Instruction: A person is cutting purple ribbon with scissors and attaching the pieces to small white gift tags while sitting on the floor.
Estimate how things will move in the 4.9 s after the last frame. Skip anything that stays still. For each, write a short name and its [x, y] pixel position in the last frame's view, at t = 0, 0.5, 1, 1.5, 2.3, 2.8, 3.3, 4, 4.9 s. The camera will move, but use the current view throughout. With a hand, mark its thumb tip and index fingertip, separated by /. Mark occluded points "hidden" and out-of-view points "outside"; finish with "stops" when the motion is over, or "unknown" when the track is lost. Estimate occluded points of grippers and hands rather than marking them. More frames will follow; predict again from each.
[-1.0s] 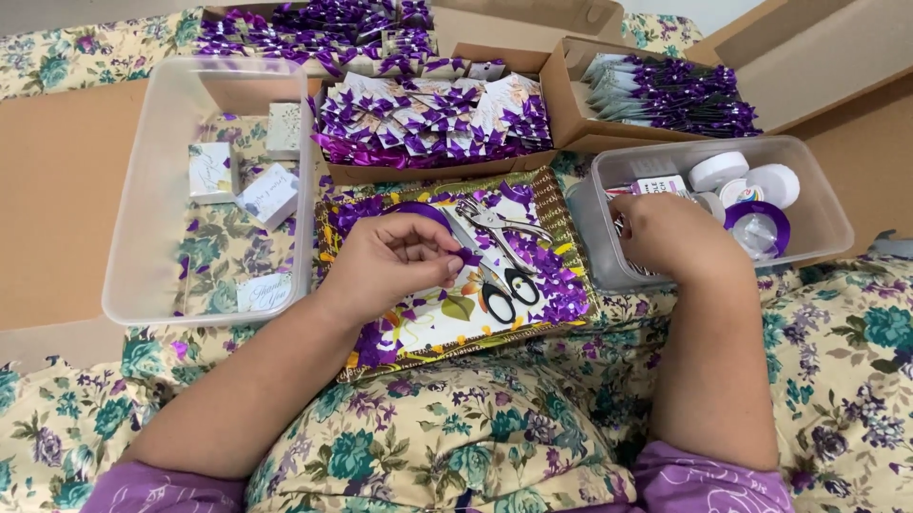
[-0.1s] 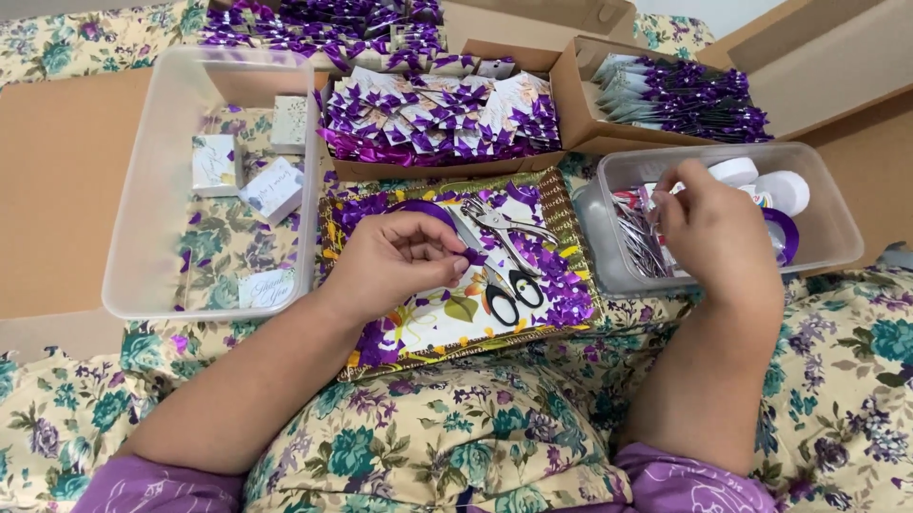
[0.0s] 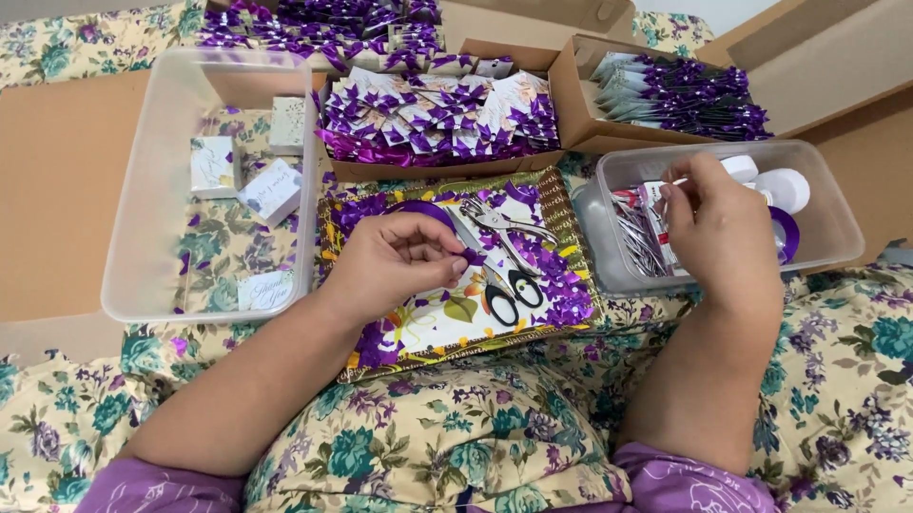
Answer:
silver wire twist tie: [675, 182] [576, 195] [519, 242] [474, 280] [473, 282] [474, 287] [472, 288] [470, 281] [467, 270]
right hand: [674, 195]/[673, 177] [594, 226]/[578, 215] [478, 259]/[466, 232] [478, 274]/[469, 239] [477, 255]/[473, 239] [479, 261]/[473, 264] [471, 273]/[472, 258] [470, 271]/[472, 257] [479, 255]/[511, 218]

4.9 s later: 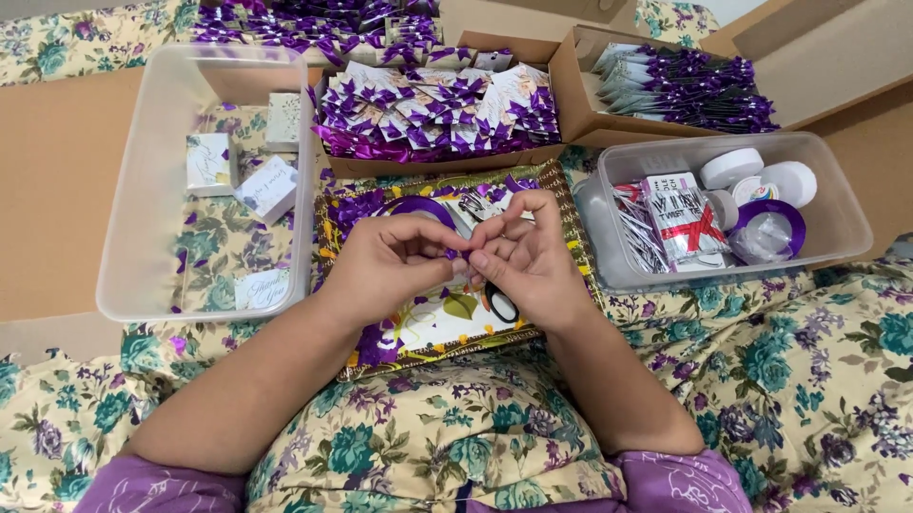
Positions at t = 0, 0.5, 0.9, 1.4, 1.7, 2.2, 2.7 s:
left hand: [457, 271]/[461, 244] [448, 255]/[448, 228] [453, 259]/[455, 233] [451, 261]/[448, 242] [453, 257]/[452, 237] [452, 262]/[455, 245] [457, 264]/[458, 245]
right hand: [480, 253]/[512, 215] [465, 271]/[457, 259] [458, 270]/[454, 281] [449, 288]/[447, 301] [470, 276]/[463, 265] [475, 259]/[475, 245] [471, 263]/[474, 253]

